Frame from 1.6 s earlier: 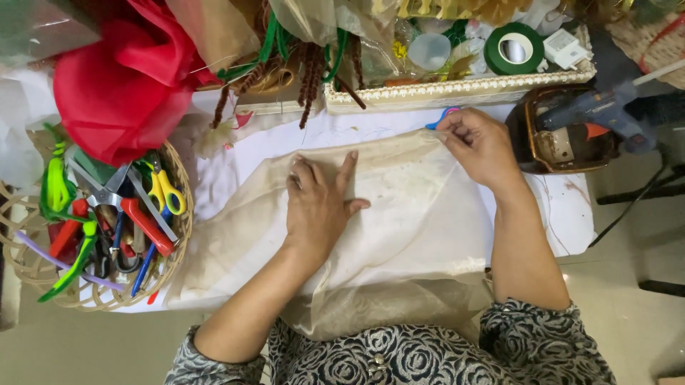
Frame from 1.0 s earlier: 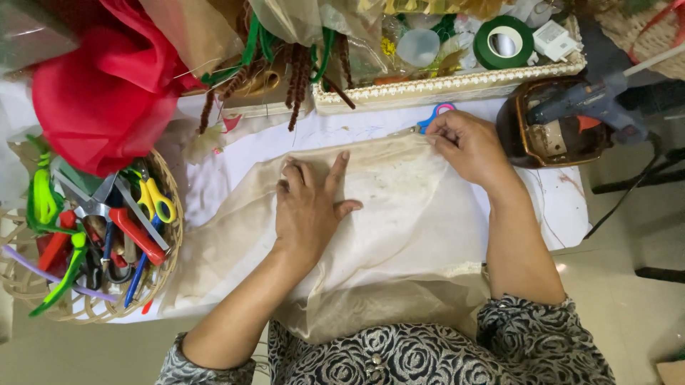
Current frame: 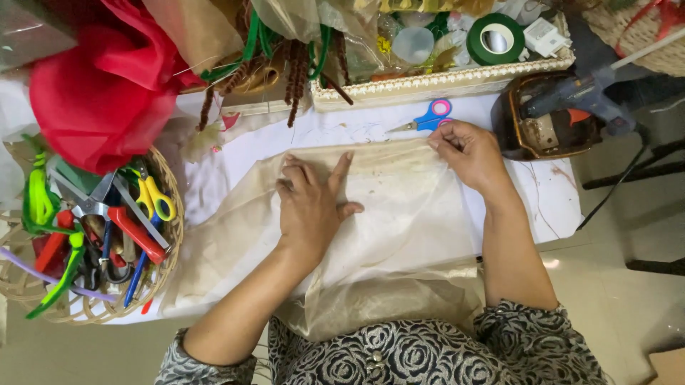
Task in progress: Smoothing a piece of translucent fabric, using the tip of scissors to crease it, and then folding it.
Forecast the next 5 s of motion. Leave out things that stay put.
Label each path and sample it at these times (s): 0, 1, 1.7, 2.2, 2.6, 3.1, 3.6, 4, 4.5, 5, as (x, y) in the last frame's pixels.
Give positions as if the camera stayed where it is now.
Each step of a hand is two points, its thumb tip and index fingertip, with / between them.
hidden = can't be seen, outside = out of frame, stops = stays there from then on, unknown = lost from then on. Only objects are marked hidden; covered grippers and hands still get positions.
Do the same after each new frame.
small blue and pink scissors: (426, 121) (432, 127) (428, 119) (439, 122) (437, 126) (450, 121) stops
left hand: (363, 210)/(348, 151) (363, 209)/(348, 148) (361, 210)/(347, 147) (361, 211)/(345, 148) (361, 211)/(345, 148) (365, 208)/(338, 150) (368, 212)/(340, 151) (371, 217)/(347, 148) (377, 208)/(356, 150) (382, 211)/(358, 154)

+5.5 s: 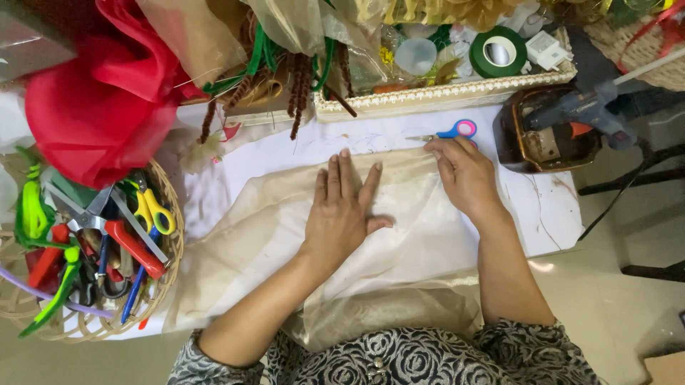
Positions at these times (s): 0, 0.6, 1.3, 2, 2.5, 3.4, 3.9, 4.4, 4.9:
left hand: (395, 226)/(379, 164) (395, 226)/(379, 165) (394, 226)/(379, 165) (395, 227)/(379, 165) (394, 226)/(378, 166) (393, 226)/(377, 165) (345, 180)/(348, 150) (340, 175)/(338, 168) (338, 168)/(335, 165)
right hand: (441, 157)/(425, 147) (429, 160)/(433, 141) (407, 189)/(404, 154) (447, 161)/(445, 135) (415, 192)/(418, 158) (422, 159)/(424, 147) (428, 157)/(427, 146) (432, 152)/(428, 149) (436, 149)/(434, 140)

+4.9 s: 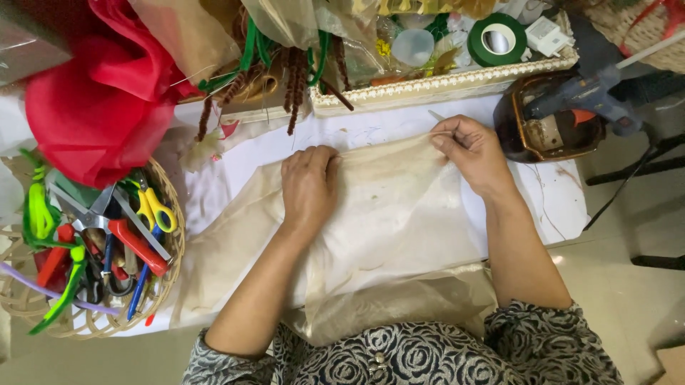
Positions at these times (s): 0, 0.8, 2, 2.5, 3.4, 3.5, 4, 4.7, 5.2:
translucent beige fabric: (359, 233) (360, 235) (360, 241) (361, 239) (364, 233) (364, 233) (366, 229) (370, 251) (364, 242)
left hand: (336, 162)/(333, 159) (344, 159)/(336, 157) (386, 143)/(391, 150) (387, 141)/(389, 159) (382, 166)/(379, 156) (376, 167)/(374, 156) (341, 179)/(342, 179) (357, 216)/(371, 208) (329, 185)/(335, 155)
right hand: (434, 140)/(433, 132) (432, 147)/(434, 127) (437, 102)/(415, 101) (410, 159)/(405, 123) (444, 119)/(447, 112) (448, 115)/(451, 107) (454, 109)/(459, 98) (455, 131)/(454, 130) (427, 143)/(430, 129)

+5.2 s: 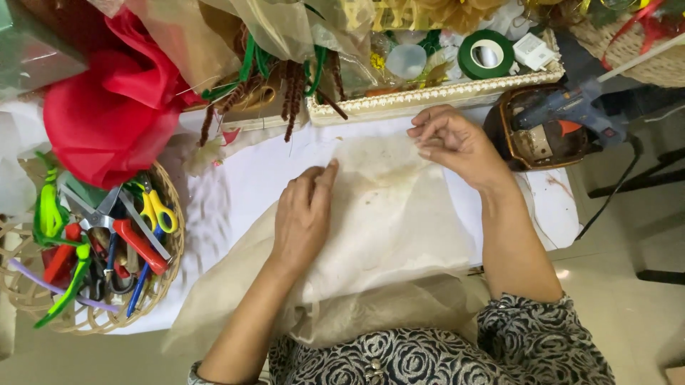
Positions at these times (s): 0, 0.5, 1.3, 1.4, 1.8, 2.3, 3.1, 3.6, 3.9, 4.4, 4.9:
translucent beige fabric: (359, 246) (357, 245) (392, 268) (394, 269) (389, 273) (386, 252) (352, 247) (328, 224) (345, 223) (369, 246) (384, 280)
left hand: (326, 191)/(331, 162) (315, 212)/(288, 184) (360, 283)/(378, 271) (377, 276)/(389, 245) (396, 225)/(389, 183) (347, 286)/(355, 195) (269, 285)/(284, 224) (163, 210)/(170, 192) (199, 194)/(202, 194) (201, 184)/(210, 173) (317, 216)/(330, 227)
right hand: (420, 152)/(423, 138) (424, 141)/(425, 116) (432, 142)/(437, 119) (432, 145)/(436, 123) (437, 163)/(440, 139) (444, 127)/(454, 108) (436, 124)/(434, 113) (469, 114)/(476, 111) (499, 103)/(503, 104) (517, 185)/(520, 152) (405, 211)/(379, 133)

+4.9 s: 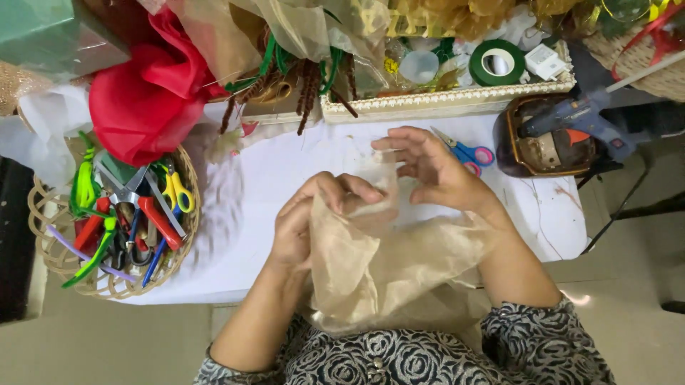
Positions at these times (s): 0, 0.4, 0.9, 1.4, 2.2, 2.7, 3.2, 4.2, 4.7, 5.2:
translucent beige fabric: (385, 267) (383, 269) (370, 267) (369, 267) (350, 262) (317, 253) (320, 253) (345, 276) (301, 229) (437, 328)
left hand: (326, 201)/(337, 212) (367, 191)/(393, 196) (387, 189)/(359, 132) (374, 190)/(378, 172) (294, 176)/(295, 154) (416, 284)/(416, 265) (450, 285)/(394, 225) (101, 303)/(148, 284) (17, 147)/(52, 127) (283, 250)/(301, 258)
right hand: (411, 204)/(391, 130) (398, 231)/(377, 158) (373, 204)/(344, 165) (378, 181)/(355, 181) (426, 256)/(412, 215) (424, 235)/(411, 233) (425, 225)/(399, 199) (464, 216)/(465, 172) (558, 237)/(558, 229) unknown

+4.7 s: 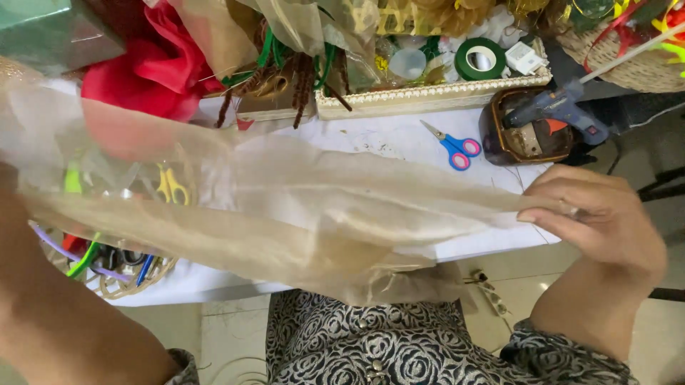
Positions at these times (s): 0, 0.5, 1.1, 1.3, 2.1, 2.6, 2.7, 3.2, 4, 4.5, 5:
translucent beige fabric: (300, 219) (435, 310) (477, 271) (438, 265) (172, 323) (298, 234) (298, 232) (318, 215) (335, 222) (336, 215) (336, 211)
left hand: (9, 141)/(43, 123) (283, 241)/(300, 249) (340, 300)/(357, 299) (278, 311)/(286, 305) (53, 305)/(78, 295) (36, 278)/(61, 281) (58, 255)/(75, 256) (168, 186)/(159, 165) (340, 194)/(328, 158) (333, 181)/(323, 174) (320, 167)/(318, 166)

